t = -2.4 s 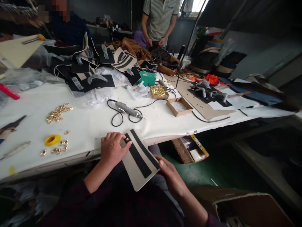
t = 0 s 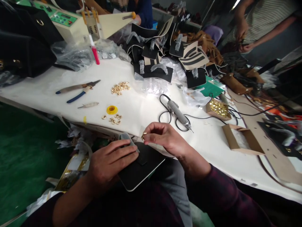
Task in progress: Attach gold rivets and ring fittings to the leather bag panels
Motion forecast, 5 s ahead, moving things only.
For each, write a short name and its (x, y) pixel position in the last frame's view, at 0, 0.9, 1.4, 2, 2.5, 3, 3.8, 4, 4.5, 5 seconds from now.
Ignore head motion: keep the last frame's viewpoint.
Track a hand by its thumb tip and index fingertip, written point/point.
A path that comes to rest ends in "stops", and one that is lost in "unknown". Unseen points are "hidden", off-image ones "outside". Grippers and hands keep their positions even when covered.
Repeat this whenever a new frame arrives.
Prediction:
black and beige leather bag panel with wrapped handle: (141, 165) (169, 193) (171, 192) (174, 192) (180, 178) (165, 167) (162, 167) (161, 168) (164, 168) (164, 164)
gold ring fitting: (144, 136) (188, 190) (187, 188) (183, 186) (185, 173) hidden hidden hidden hidden hidden
left hand: (125, 165)/(139, 155) (160, 188)/(173, 180) (161, 183)/(176, 182) (163, 181)/(176, 180) (175, 174)/(180, 176) (169, 149)/(169, 136) (169, 145)/(171, 141) stops
right hand: (143, 137)/(145, 137) (190, 191)/(183, 187) (189, 198)/(182, 179) (184, 188)/(181, 185) (187, 182)/(185, 177) (177, 150)/(176, 148) (174, 141)/(172, 139) (174, 141)/(172, 140) (179, 139)/(180, 133) (215, 127)/(214, 125)

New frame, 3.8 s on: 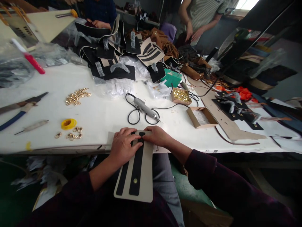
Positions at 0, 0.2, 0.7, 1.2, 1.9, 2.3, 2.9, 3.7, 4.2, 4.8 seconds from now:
small gold rivet: hidden hidden hidden hidden hidden hidden (158, 128) (140, 139) stops
right hand: (144, 137)/(143, 136) (144, 137)/(143, 136) (148, 133)/(149, 128) (179, 113)/(179, 112) (179, 112)/(179, 114) (179, 112)/(180, 114) (158, 128)/(159, 130) (142, 138)/(141, 140) (141, 138)/(142, 140) (142, 138)/(144, 138)

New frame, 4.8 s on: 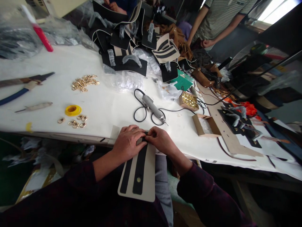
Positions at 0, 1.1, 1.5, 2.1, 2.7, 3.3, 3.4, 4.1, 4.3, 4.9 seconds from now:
gray corded electric screwdriver: (153, 108) (153, 107) (164, 103) (174, 113) (172, 119) (168, 120) (167, 120) (165, 118) (174, 114) (165, 121)
right hand: (147, 137)/(149, 137) (155, 113)/(159, 108) (164, 104)/(162, 109) (157, 120)/(161, 114) (152, 122)/(154, 128) (148, 122)/(152, 129) (146, 124)/(150, 130) (151, 130)/(150, 123) (157, 119)/(155, 117) (162, 134)/(165, 129)

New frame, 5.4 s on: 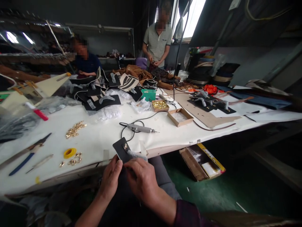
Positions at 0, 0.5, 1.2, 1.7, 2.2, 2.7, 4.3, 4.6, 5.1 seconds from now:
black and beige leather bag panel with wrapped handle: (128, 159) (122, 172) (127, 163) (126, 165) (127, 166) (127, 168) (127, 160) (129, 148) (119, 142)
gold ring fitting: (126, 146) (119, 152) (127, 148) (127, 150) (128, 154) (127, 153) (123, 139) (127, 128) (111, 125)
left hand: (121, 159)/(126, 153) (111, 154)/(116, 151) (120, 151)/(125, 152) (120, 153)/(124, 161) (122, 156)/(125, 162) (122, 153)/(121, 165) (117, 141)/(121, 141) (125, 153)/(132, 156) (119, 151)/(122, 162)
right hand: (129, 170)/(123, 166) (131, 153)/(129, 151) (128, 151)/(128, 150) (128, 154)/(125, 149) (128, 155)/(130, 155) (128, 153)/(125, 156) (133, 154)/(134, 160) (135, 138)/(133, 141) (128, 155)/(126, 152)

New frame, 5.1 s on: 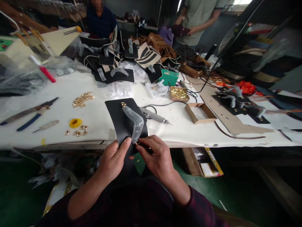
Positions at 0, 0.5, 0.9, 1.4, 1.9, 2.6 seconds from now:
black and beige leather bag panel with wrapped handle: (130, 127) (129, 133) (126, 134) (130, 125) (130, 134) (133, 141)
gold ring fitting: (124, 105) (120, 114) (114, 119) (122, 106) (120, 117) hidden
left hand: (129, 138)/(129, 149) (130, 139)/(129, 151) (131, 141)/(130, 151) (133, 139)/(131, 148) (134, 140)/(127, 152) (136, 143)/(126, 154)
right hand: (138, 146)/(137, 142) (138, 145)/(136, 145) (137, 146)/(133, 145) (138, 145)/(135, 145) (139, 147)/(136, 149) (141, 157)/(135, 153)

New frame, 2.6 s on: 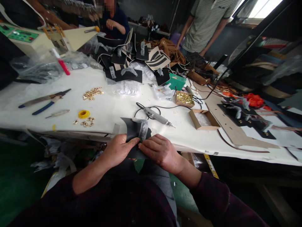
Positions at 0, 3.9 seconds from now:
black and beige leather bag panel with wrapped handle: (129, 75) (108, 73)
left hand: (140, 138)/(129, 148) (120, 115)/(125, 115)
right hand: (144, 152)/(138, 148) (119, 81)/(117, 79)

